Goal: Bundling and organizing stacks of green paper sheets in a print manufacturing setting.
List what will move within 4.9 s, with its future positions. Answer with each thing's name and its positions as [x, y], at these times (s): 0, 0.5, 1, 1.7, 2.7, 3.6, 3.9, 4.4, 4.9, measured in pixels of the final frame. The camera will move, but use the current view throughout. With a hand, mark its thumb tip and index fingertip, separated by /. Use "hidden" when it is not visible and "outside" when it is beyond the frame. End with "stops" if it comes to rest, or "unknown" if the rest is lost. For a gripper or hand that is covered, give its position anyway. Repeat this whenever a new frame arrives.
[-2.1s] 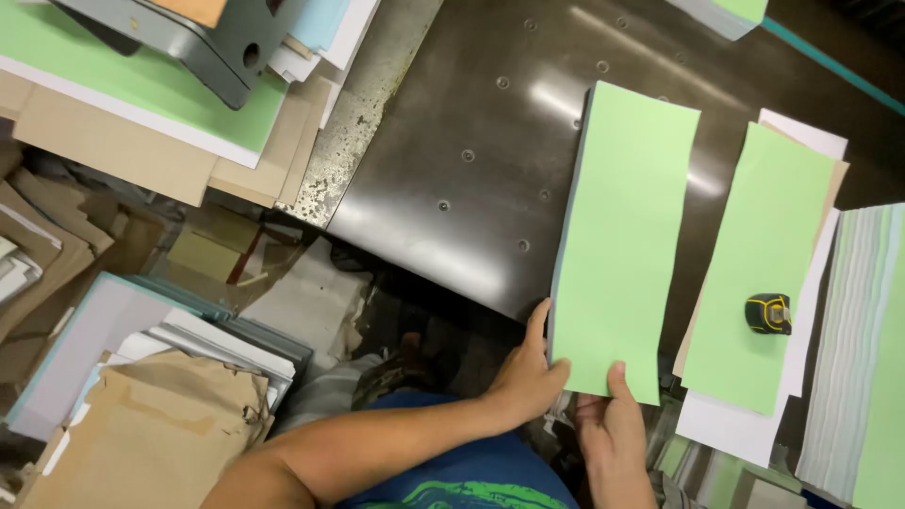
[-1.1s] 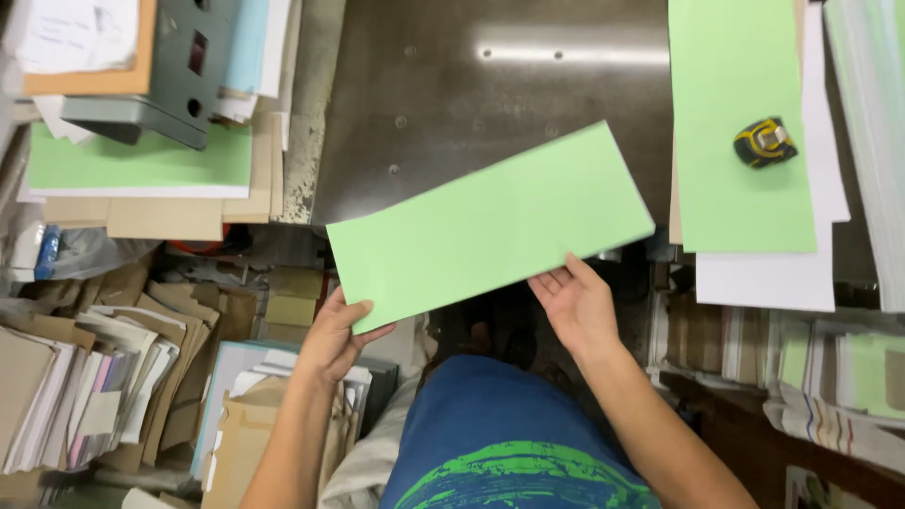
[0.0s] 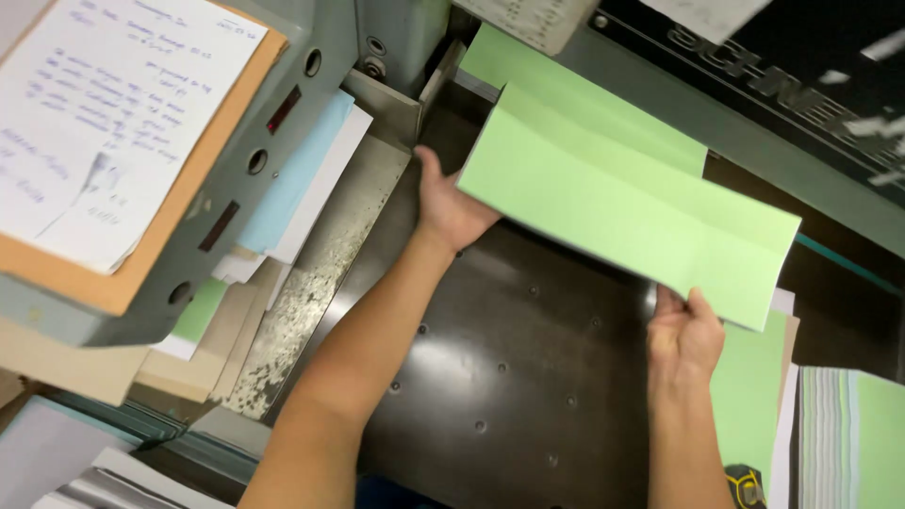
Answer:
stack of long green-topped paper sheets: [629, 209] [596, 129] [579, 99] [595, 107] [780, 262] stops
stack of long green-topped paper sheets: [882, 445] [882, 445] [882, 445] [882, 445] [882, 445] outside outside outside outside
left hand: [414, 145]/[507, 143] [437, 85]/[509, 78] [509, 97]/[519, 97] [544, 42]/[514, 72] outside outside outside outside outside
right hand: [700, 289]/[702, 267] [680, 182]/[677, 174] [661, 137]/[661, 122] [659, 142]/[636, 141] outside outside outside outside outside

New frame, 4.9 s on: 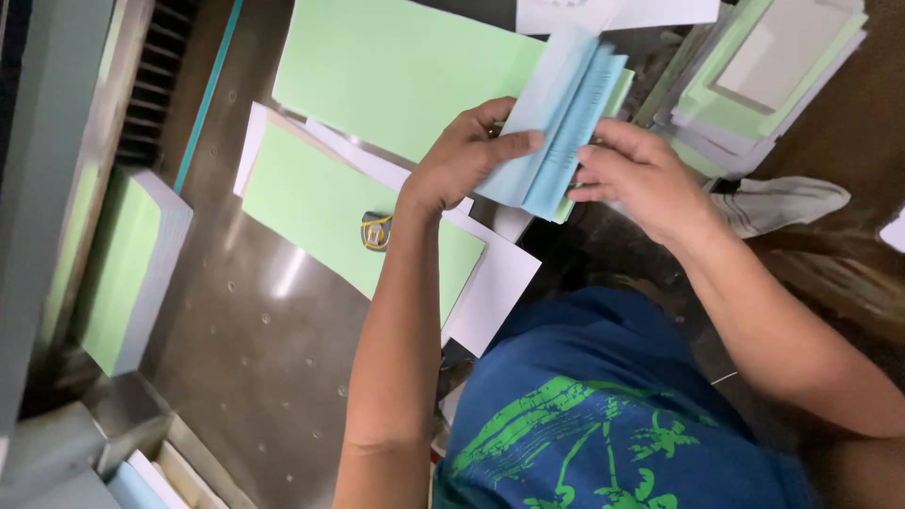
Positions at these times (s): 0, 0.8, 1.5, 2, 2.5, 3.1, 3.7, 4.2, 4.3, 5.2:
stack of long green-topped paper sheets: [438, 92] [422, 101] [428, 99] [428, 98] [419, 96] [415, 94] [419, 115] [427, 118] [425, 113] [417, 115]
left hand: [540, 141]/[540, 122] [525, 127]/[541, 122] [559, 161]/[556, 116] [523, 152]/[532, 114] [501, 125]/[520, 98] [480, 126]/[491, 73] [481, 127]/[495, 72] [510, 211]/[505, 161] [504, 200]/[502, 164] [475, 146]/[487, 147]
right hand: [585, 151]/[563, 137] [587, 177]/[573, 129] [587, 172]/[582, 123] [589, 170]/[583, 126] [588, 170]/[584, 128] [586, 171]/[578, 128] [599, 133]/[561, 124] [603, 104]/[561, 115] [613, 93]/[560, 116] [623, 97]/[565, 118]

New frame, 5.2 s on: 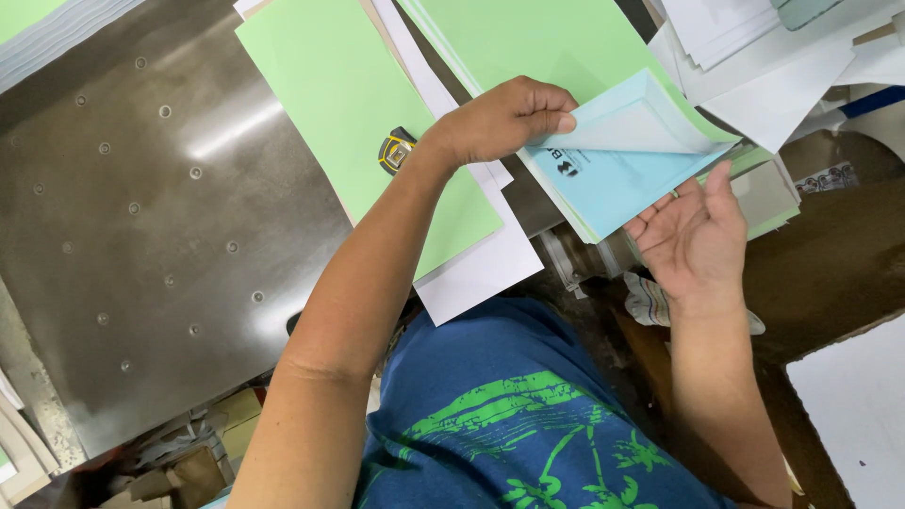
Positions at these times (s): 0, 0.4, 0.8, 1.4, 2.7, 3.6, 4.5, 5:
stack of long green-topped paper sheets: [559, 57] [557, 51] [552, 64] [525, 133] [181, 359] [51, 370] [55, 391] [95, 371]
left hand: [574, 123]/[575, 131] [572, 108]/[570, 126] [592, 126]/[587, 140] [419, 130]/[465, 118] [80, 416]/[102, 414] outside outside [10, 485]/outside
right hand: [730, 160]/[650, 148] [732, 156]/[650, 144] [720, 137]/[662, 112] [638, 241]/[661, 198] [254, 275]/[271, 254] [143, 291]/[160, 242] [205, 288]/[180, 224] [178, 296]/[198, 247]

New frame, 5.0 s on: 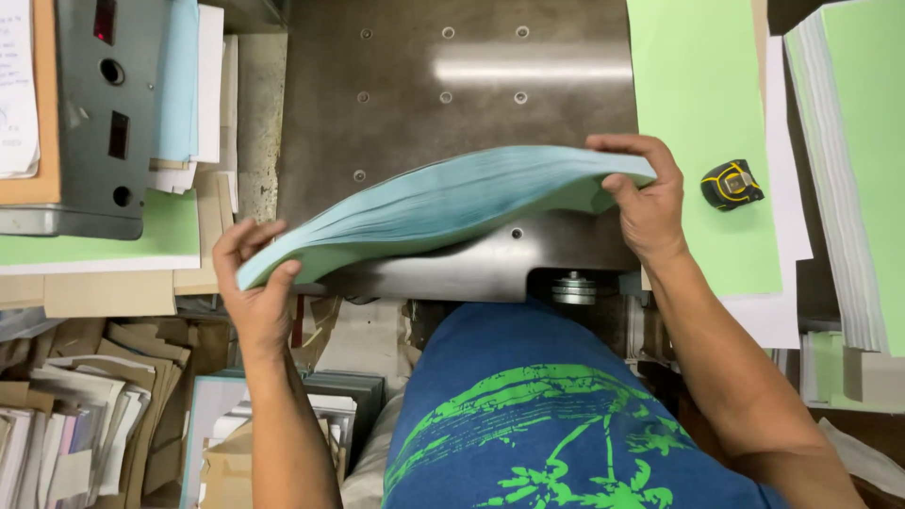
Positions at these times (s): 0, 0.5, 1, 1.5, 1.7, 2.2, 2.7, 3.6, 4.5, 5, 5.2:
stack of long green-topped paper sheets: [452, 201] [454, 210] [457, 184] [448, 168] [452, 170] [428, 191] [424, 193] [291, 43] [337, 109] [349, 101] [350, 98]
left hand: [300, 259]/[256, 225] [302, 260]/[283, 247] [309, 199]/[299, 181] [394, 137]/[322, 83] [468, 250]/[453, 253] [444, 296]/[417, 262] [378, 195]/[364, 189] [257, 141]/[182, 75] [291, 182]/[260, 136] [320, 191]/[314, 169] [351, 225]/[332, 209]
right hand: [604, 177]/[607, 143] [608, 179]/[603, 159] [606, 185]/[603, 165] [551, 233]/[539, 233] [548, 234]/[534, 233] [486, 163]/[464, 174] [425, 147]/[423, 127] [363, 96]/outside [400, 94]/[380, 69] [412, 120]/[395, 117] [413, 144]/[405, 127]

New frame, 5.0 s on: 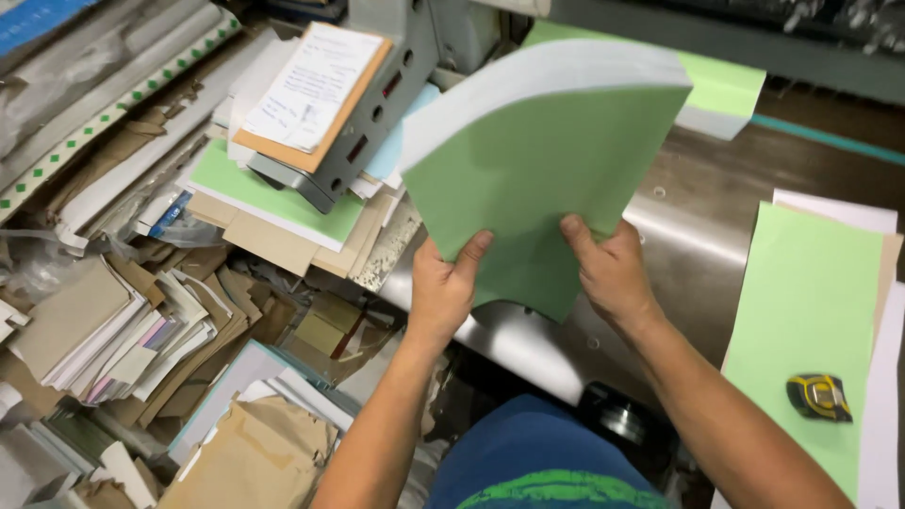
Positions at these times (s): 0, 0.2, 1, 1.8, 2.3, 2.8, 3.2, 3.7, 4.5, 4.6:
stack of long green-topped paper sheets: [530, 191] [528, 189] [536, 293] [563, 319] [560, 312] [575, 300] [575, 284] [569, 295] [565, 298] [562, 294]
left hand: [487, 236]/[486, 221] [486, 268]/[476, 252] [513, 308]/[521, 313] [429, 271]/[419, 261] [457, 269]/[461, 269] [446, 279]/[423, 236] [444, 280]/[424, 247] [430, 285]/[416, 254] [433, 288]/[423, 274] [431, 290]/[422, 276]
right hand: [565, 219]/[549, 212] [555, 234]/[552, 221] [708, 301]/[725, 286] [681, 346]/[681, 322] [682, 295]/[670, 300] [707, 322]/[732, 285] [709, 325]/[719, 301] [702, 335]/[733, 318] [703, 332]/[724, 328] [701, 332]/[722, 331]

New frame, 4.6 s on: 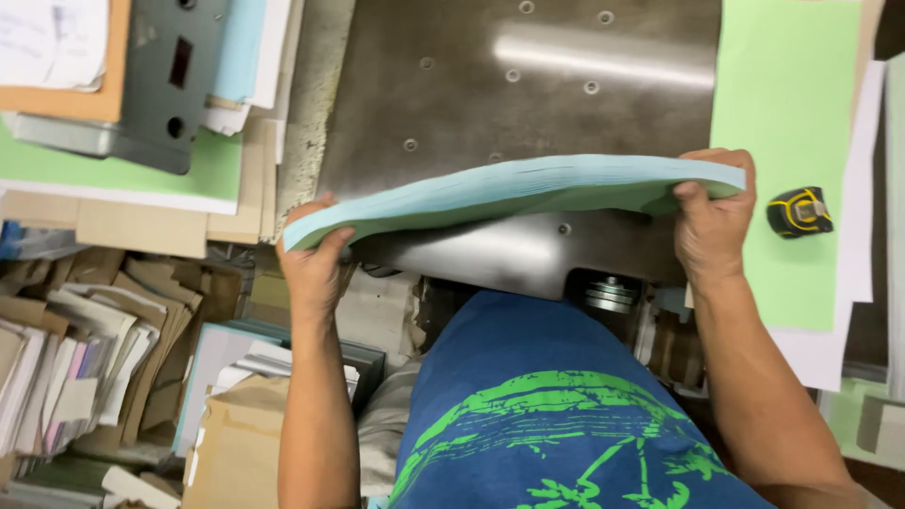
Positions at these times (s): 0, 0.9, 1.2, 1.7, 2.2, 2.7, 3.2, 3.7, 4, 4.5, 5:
stack of long green-topped paper sheets: [512, 188] [518, 192] [517, 196] [521, 195] [608, 232] [600, 190] [577, 201] [537, 251] [508, 277] [507, 289] [590, 69]
left hand: [354, 228]/[336, 215] [354, 227]/[332, 212] [359, 230]/[334, 218] [371, 200]/[362, 177] [536, 88]/[543, 58] [554, 298]/[504, 239] [516, 319]/[503, 263] [454, 369]/[445, 337] [386, 370]/[381, 336] [366, 340]/[370, 306] [317, 65]/[413, 53]
right hand: [682, 187]/[702, 177] [672, 186]/[699, 178] [680, 189]/[705, 180] [678, 204]/[690, 180] [667, 339]/[684, 320] [650, 307]/[648, 293] [652, 313]/[634, 296] [505, 364]/[507, 331] [593, 309]/[567, 301] [614, 319]/[619, 295] [696, 134]/[724, 96]

